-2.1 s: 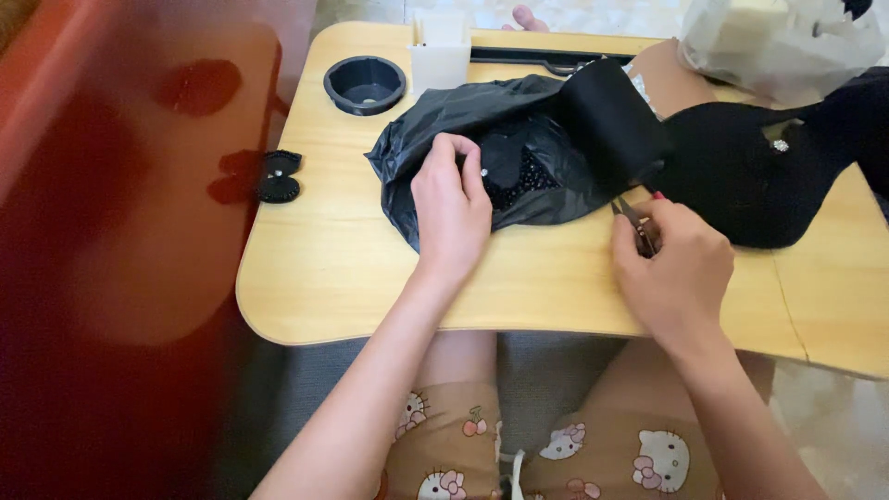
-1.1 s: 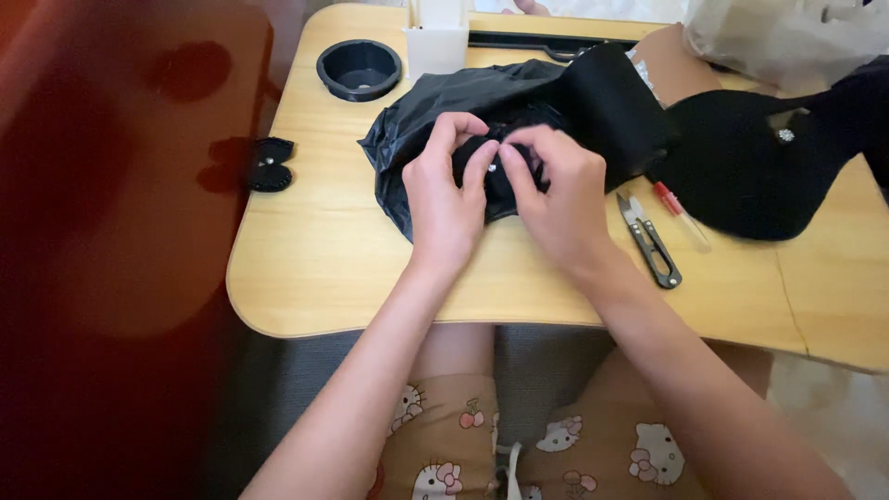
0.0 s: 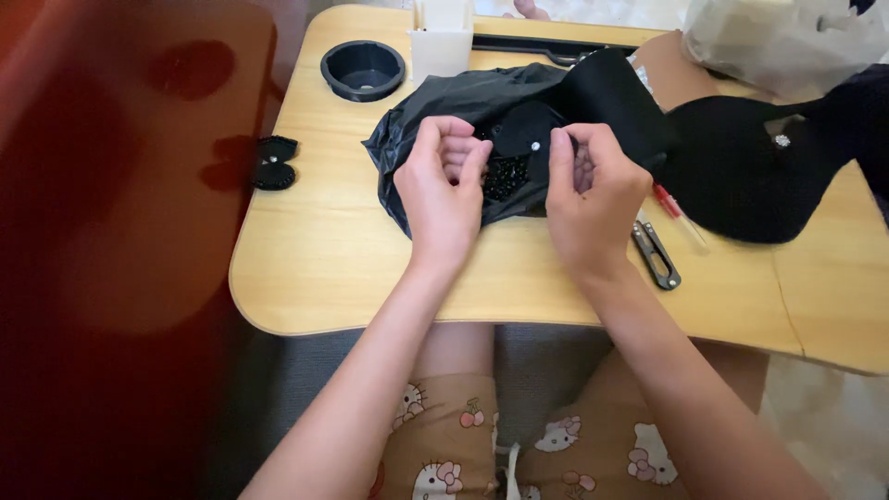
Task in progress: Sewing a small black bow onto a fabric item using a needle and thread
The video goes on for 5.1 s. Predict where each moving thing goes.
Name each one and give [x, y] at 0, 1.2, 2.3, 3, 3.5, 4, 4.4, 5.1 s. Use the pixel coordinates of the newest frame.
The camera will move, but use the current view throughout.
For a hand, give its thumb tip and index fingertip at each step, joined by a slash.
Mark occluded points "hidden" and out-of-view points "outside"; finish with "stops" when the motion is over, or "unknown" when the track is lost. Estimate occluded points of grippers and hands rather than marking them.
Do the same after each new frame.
small black bow with rhinestone: [533, 139] [583, 221] [561, 232] [515, 251] [497, 273] [474, 294] [461, 300] [443, 318]
wooden lap table: [583, 211] [583, 211] [583, 211] [582, 212] [574, 203] [545, 204] [524, 204] [517, 245]
left hand: [482, 142]/[469, 133] [461, 263]/[452, 264] [554, 212]/[549, 203] [511, 234]/[508, 240] [492, 258]/[482, 251] [466, 283]/[456, 278] [449, 291]/[437, 288] [432, 307]/[426, 306]
right hand: [560, 131]/[551, 144] [597, 204]/[584, 212] [580, 214]/[575, 215] [609, 240]/[599, 248] [593, 251]/[605, 295] [600, 258]/[614, 293] [594, 259]/[609, 287] [686, 398]/[684, 392]

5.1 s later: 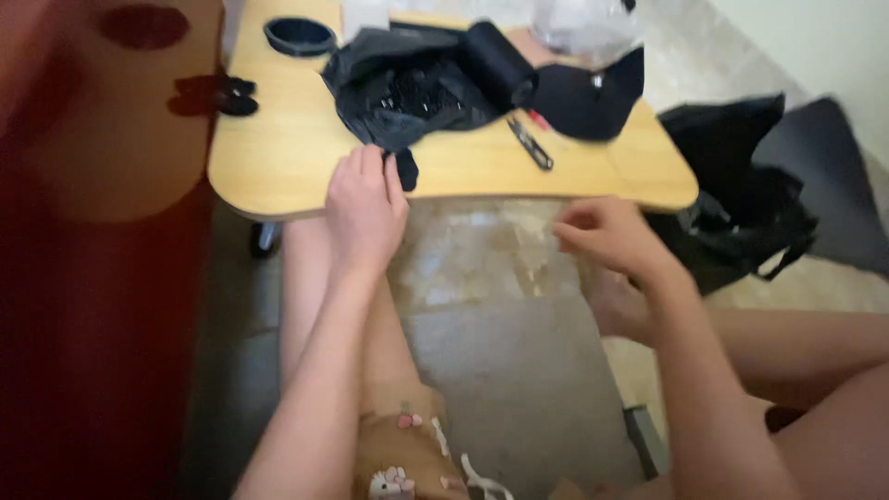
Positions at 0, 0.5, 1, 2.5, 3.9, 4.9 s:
wooden lap table: [444, 107] [471, 123] stops
left hand: [394, 159]/[390, 161] [396, 170]/[390, 175] [394, 170]/[389, 177] [391, 170]/[387, 177] [389, 177]/[385, 176] [394, 171]/[392, 177]
right hand: [560, 235]/[560, 237] [598, 423]/[612, 425] [547, 462]/[543, 460] [506, 400]/[507, 388] [506, 466]/[501, 413] [592, 395]/[595, 393]

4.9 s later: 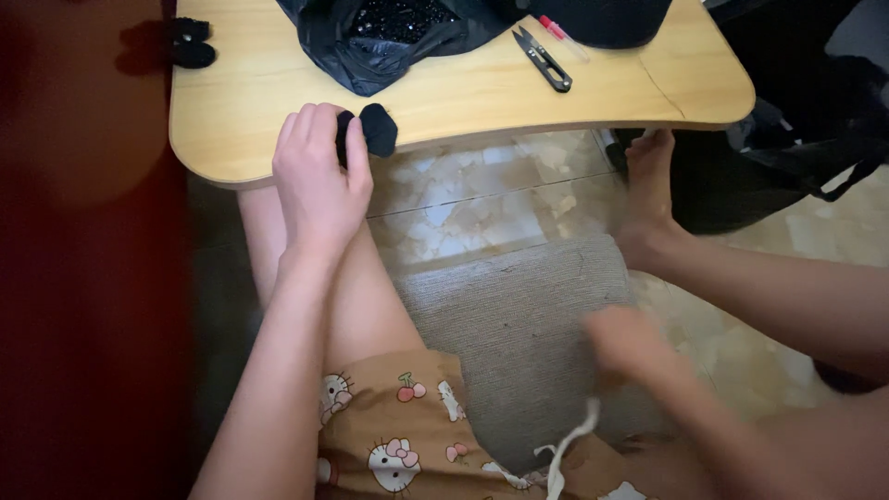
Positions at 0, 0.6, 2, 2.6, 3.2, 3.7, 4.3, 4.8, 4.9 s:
small black bow with rhinestone: [367, 132] [371, 136] [393, 50] [391, 64] [380, 61] [379, 21] [370, 23] [374, 10] [373, 17]
wooden lap table: [451, 56] [451, 56] [467, 42] [455, 34] [465, 37] [456, 42] stops
left hand: [355, 119]/[354, 126] [360, 126]/[354, 133] [380, 39]/[376, 54] [377, 59]/[373, 71] [364, 54]/[360, 76] [364, 18]/[359, 45] [355, 17]/[357, 37] [359, 8]/[358, 25] [355, 14]/[360, 32]
right hand: [604, 348]/[607, 346] [564, 249]/[558, 242] [507, 121]/[503, 128] [509, 111]/[503, 120] [515, 124]/[512, 129] [519, 128]/[512, 133] [518, 124]/[511, 131] stops

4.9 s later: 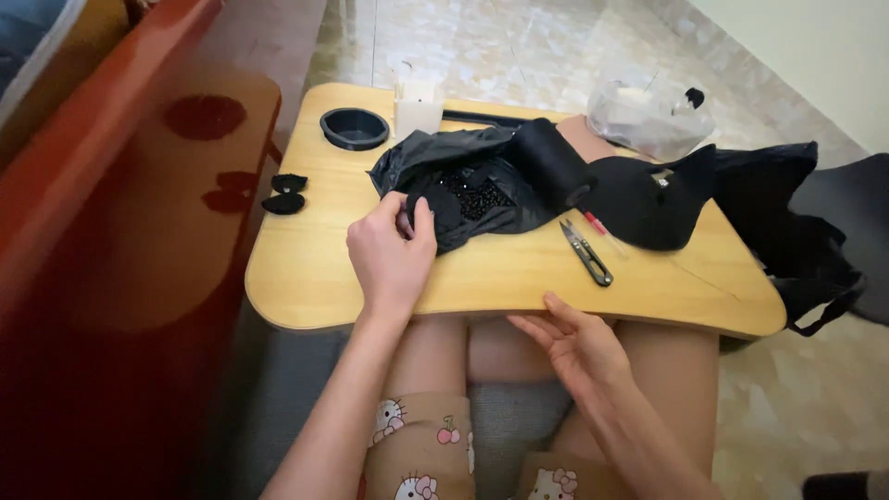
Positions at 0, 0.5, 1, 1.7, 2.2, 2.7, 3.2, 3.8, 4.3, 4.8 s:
small black bow with rhinestone: [433, 210] [416, 149] [387, 156] [464, 200] [474, 191] [454, 207] [477, 219] [489, 214] [483, 194] [479, 222]
left hand: [418, 207]/[420, 220] [403, 146]/[403, 167] [375, 148]/[377, 155] [460, 181]/[444, 208] [412, 162]/[427, 187] [450, 178]/[444, 163] [468, 197]/[467, 207] [456, 181]/[465, 185] [477, 188]/[491, 202] [492, 229]/[483, 218]
right hand: [553, 295]/[547, 293] [557, 314]/[540, 314] [531, 269]/[526, 289] [475, 179]/[462, 190] [496, 178]/[480, 199] [467, 189]/[452, 197] [488, 195]/[486, 212] [498, 195]/[488, 198] [492, 214]/[489, 202] [501, 201]/[505, 209]

